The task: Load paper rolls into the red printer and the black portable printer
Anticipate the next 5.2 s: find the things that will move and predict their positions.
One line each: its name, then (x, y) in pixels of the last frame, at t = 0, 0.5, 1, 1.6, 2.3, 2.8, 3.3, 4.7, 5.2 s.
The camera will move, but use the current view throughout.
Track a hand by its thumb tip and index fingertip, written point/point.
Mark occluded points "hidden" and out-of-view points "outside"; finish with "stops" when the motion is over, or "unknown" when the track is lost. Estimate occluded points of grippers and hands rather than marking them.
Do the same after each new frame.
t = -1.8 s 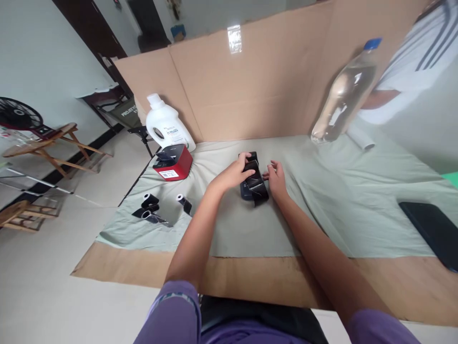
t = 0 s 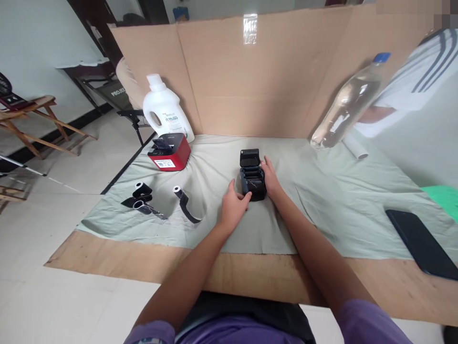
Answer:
black portable printer: (253, 179) (256, 182) (255, 181) (253, 183) (254, 183) (264, 174) (340, 160) stops
red printer with black lid: (170, 152) (170, 152) (170, 152) (170, 152) (170, 152) (170, 152) (170, 152) hidden (180, 148)
left hand: (250, 192)/(234, 179) (256, 202)/(244, 178) (255, 207)/(259, 188) (255, 207)/(261, 189) (239, 178)/(239, 172) (259, 162)/(254, 164) (335, 148)/(325, 148) unknown

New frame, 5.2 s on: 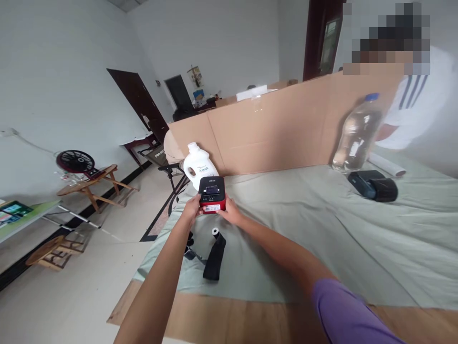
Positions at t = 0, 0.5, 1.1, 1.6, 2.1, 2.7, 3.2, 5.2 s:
red printer with black lid: (212, 194) (286, 203) (287, 209) stops
left hand: (202, 195)/(205, 198) (271, 206)/(271, 198) (270, 216)/(270, 206) (262, 217)/(266, 209) (269, 226)/(267, 208) (269, 228)/(272, 211) (269, 226)/(276, 214) (268, 219)/(275, 209)
right hand: (217, 212)/(219, 194) (291, 223)/(292, 206) (296, 231)/(301, 205) (297, 230)/(305, 203) (300, 229)/(306, 203) (301, 226)/(304, 205) (301, 226)/(303, 205) (273, 207)/(272, 205)

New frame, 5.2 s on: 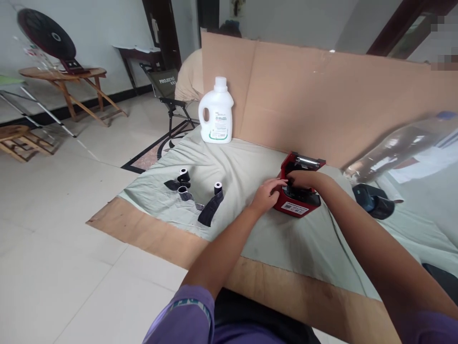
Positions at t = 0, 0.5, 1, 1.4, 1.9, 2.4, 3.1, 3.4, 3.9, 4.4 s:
red printer with black lid: (299, 193) (295, 195) (297, 185) (296, 184) (293, 187) (298, 189) (304, 193) (313, 196) stops
black paper roll with white core: hidden (273, 160) (217, 160) (206, 161) (217, 162) stops
black paper roll with white core: (182, 177) (182, 177) (182, 177) (182, 177) (187, 168) (251, 163) (310, 171) (312, 172) (313, 172) (309, 171)
right hand: (284, 184)/(282, 181) (269, 162)/(262, 153) (219, 163)/(220, 158) (203, 158)/(199, 148) (189, 169)/(186, 160) (252, 162)/(254, 155) (315, 168)/(309, 164) (309, 169)/(309, 162) (310, 167)/(310, 163) (315, 160)/(311, 160)

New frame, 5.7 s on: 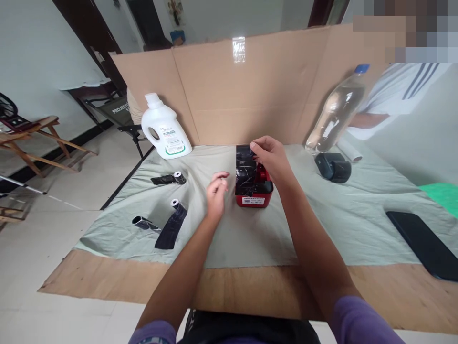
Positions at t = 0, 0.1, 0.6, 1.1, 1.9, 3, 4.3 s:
black paper roll with white core: (246, 159) (245, 156) (240, 159) (234, 160) (238, 162) (241, 168) (249, 183)
left hand: (226, 180)/(227, 192) (216, 166)/(220, 173) (234, 152)/(236, 148) (238, 157)/(236, 154) (240, 158)/(235, 158) (245, 158)/(234, 167) (248, 198)/(246, 189)
right hand: (249, 143)/(252, 149) (248, 143)/(251, 148) (238, 147)/(244, 151) (236, 152)/(237, 153) (239, 158)/(234, 156) (247, 168)/(238, 162) (257, 176)/(251, 172)

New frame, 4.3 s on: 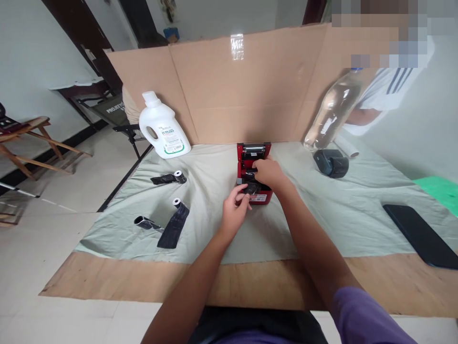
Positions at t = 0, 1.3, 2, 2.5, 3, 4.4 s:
red printer with black lid: (255, 182) (255, 181) (257, 178) (255, 180) (256, 178) (178, 156)
black paper roll with white core: (176, 178) (176, 178) (176, 178) (176, 178) (179, 175) (167, 195)
left hand: (250, 194)/(249, 186) (249, 198)/(256, 192) (241, 176)/(240, 170) (229, 171)/(227, 167) (179, 178)/(182, 172) (169, 149)/(171, 145)
right hand: (258, 173)/(253, 169) (268, 161)/(266, 156) (268, 175)/(262, 161) (271, 172)/(265, 163) (274, 169)/(267, 164) (179, 172)/(191, 145)

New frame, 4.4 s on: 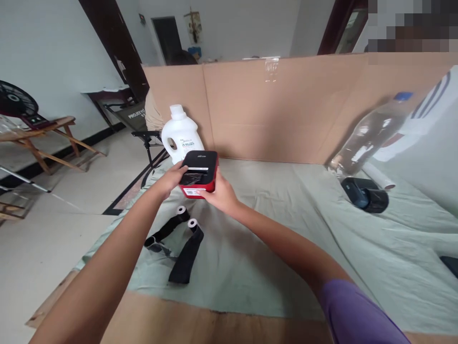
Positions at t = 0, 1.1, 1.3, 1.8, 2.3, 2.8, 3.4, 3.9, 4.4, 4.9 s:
black portable printer: (364, 195) (369, 194) (362, 195) (337, 196) (275, 207) (271, 210) stops
red printer with black lid: (199, 174) (186, 178) stops
left hand: (190, 166)/(192, 161) (275, 245)/(280, 231) (314, 279)/(318, 258) (316, 295)/(318, 266) (311, 293)/(311, 271) (306, 287)/(315, 265) (310, 285)/(317, 273) (261, 202)/(259, 196) (259, 209)/(263, 205) (256, 215)/(263, 206)
right hand: (199, 192)/(214, 163) (337, 200)/(342, 191) (370, 196)/(385, 190) (331, 198)/(349, 183) (268, 214)/(292, 188) (262, 217)/(286, 196) (289, 202)/(284, 199) (288, 199)/(279, 194) (288, 200)/(279, 195) (289, 202)/(288, 188)

